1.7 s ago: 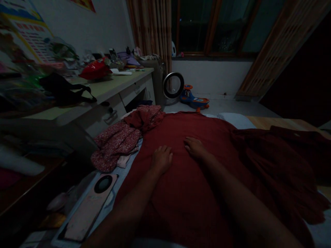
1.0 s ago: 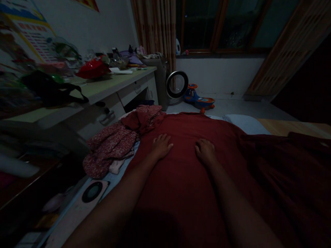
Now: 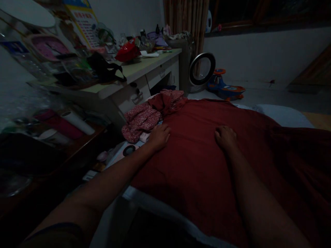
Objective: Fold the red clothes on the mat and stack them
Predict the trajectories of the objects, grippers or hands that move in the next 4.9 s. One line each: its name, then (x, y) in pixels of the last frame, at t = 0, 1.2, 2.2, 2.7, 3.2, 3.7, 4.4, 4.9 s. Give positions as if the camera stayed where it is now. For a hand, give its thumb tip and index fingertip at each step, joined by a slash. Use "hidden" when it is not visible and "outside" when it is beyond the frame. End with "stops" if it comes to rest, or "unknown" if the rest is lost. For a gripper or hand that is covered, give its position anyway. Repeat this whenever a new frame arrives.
left hand: (171, 136)/(172, 133) (167, 173)/(171, 167) (189, 169)/(193, 158) (195, 181)/(198, 173) (194, 199)/(195, 198) (206, 190)/(211, 174) (220, 162)/(222, 153) (222, 132)/(220, 131)
right hand: (216, 131)/(216, 129) (216, 132)/(216, 129) (201, 162)/(200, 153) (240, 184)/(241, 173) (238, 197)/(235, 181) (233, 194)/(237, 178) (241, 165)/(248, 157) (225, 140)/(223, 132)

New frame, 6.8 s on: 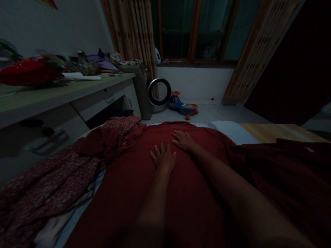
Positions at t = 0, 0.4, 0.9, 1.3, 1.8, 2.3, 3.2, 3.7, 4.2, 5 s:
red shirt: (178, 174) (178, 174) (178, 174) (178, 174) (178, 174) (178, 174) (178, 174) (178, 174) (176, 176) (167, 181)
left hand: (175, 153)/(168, 145) (175, 153)/(168, 145) (175, 153)/(169, 145) (175, 153)/(168, 145) (175, 153)/(169, 145) (175, 153)/(169, 145) (188, 158)/(186, 151) (192, 162)/(190, 155) outside/(216, 210) outside
right hand: (172, 141)/(172, 134) (187, 132)/(190, 127) (191, 132)/(193, 130) (184, 130)/(185, 127) (189, 132)/(192, 130) (189, 134)/(192, 131) (212, 151)/(212, 142) outside outside outside/(300, 227)

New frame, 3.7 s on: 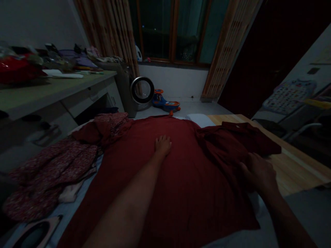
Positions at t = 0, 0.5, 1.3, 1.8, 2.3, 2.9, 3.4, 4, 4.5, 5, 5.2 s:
red shirt: (171, 163) (162, 158) (155, 161) (151, 158) (160, 163) (155, 166) (145, 168) (148, 168) (144, 168) (142, 165) (142, 164)
left hand: (172, 142)/(171, 138) (189, 183)/(186, 167) (201, 180)/(202, 173) (182, 167)/(178, 163) (163, 167)/(153, 155) (137, 152)/(131, 139) (110, 157)/(100, 150) (147, 157)/(145, 148) (136, 140)/(135, 134) (167, 166)/(167, 155) (175, 179)/(174, 161)
right hand: (241, 161)/(245, 154) (243, 165)/(248, 161) (222, 158)/(214, 154) (212, 196)/(203, 194) (232, 190)/(233, 178) (211, 191)/(209, 187) (198, 201)/(193, 196) (197, 211)/(190, 201) (183, 211)/(178, 203) (189, 205)/(182, 194) (191, 204)/(188, 184)

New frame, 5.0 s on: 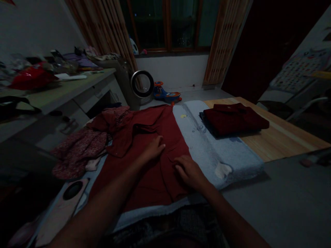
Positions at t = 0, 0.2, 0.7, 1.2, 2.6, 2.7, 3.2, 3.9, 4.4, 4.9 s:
red shirt: (144, 147) (143, 147) (142, 154) (141, 154) (143, 147) (143, 147) (144, 148) (144, 148) (144, 148) (147, 149)
left hand: (163, 145)/(163, 137) (170, 154)/(168, 141) (172, 177)/(173, 161) (168, 176)/(171, 170) unknown
right hand: (177, 168)/(172, 162) (181, 170)/(179, 157) (188, 173)/(183, 163) (185, 168)/(180, 160) (167, 156)/(167, 146) (167, 156)/(167, 146) (181, 148)/(178, 140) (182, 152)/(179, 145) (177, 152)/(173, 144) (168, 139)/(166, 132)

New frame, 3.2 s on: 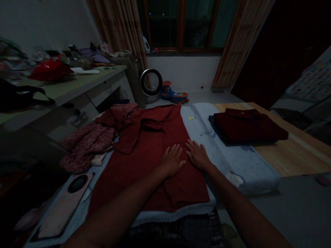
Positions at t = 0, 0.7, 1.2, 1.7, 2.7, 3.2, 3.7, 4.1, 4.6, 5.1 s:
red shirt: (150, 146) (150, 146) (150, 146) (153, 148) (155, 148) (155, 143) (152, 141) (160, 140) (166, 140) (167, 139)
left hand: (186, 161)/(183, 149) (179, 169)/(180, 162) (177, 162)/(178, 157) (137, 141)/(132, 134) (155, 133)/(158, 126) (161, 122)/(163, 123) (175, 130)/(173, 124) (171, 112)/(173, 110) (181, 107)/(179, 107) (179, 102)/(178, 102)
right hand: (188, 151)/(185, 143) (189, 155)/(185, 148) (183, 155)/(179, 146) (174, 140)/(173, 133) (168, 134)/(167, 128) (173, 126)/(174, 121) (179, 119)/(179, 116) stops

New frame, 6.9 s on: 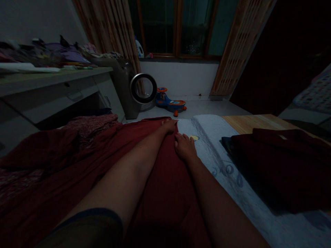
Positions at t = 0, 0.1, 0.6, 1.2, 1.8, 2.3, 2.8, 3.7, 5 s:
red shirt: hidden (156, 176) (153, 176) (137, 183) stops
right hand: (176, 142)/(174, 136) (176, 142)/(174, 136) (176, 142)/(175, 135) (178, 141)/(178, 135) (165, 147)/(168, 137) (163, 147)/(168, 136) (177, 141)/(180, 135) (174, 176)/(177, 160) (188, 220)/(183, 215)

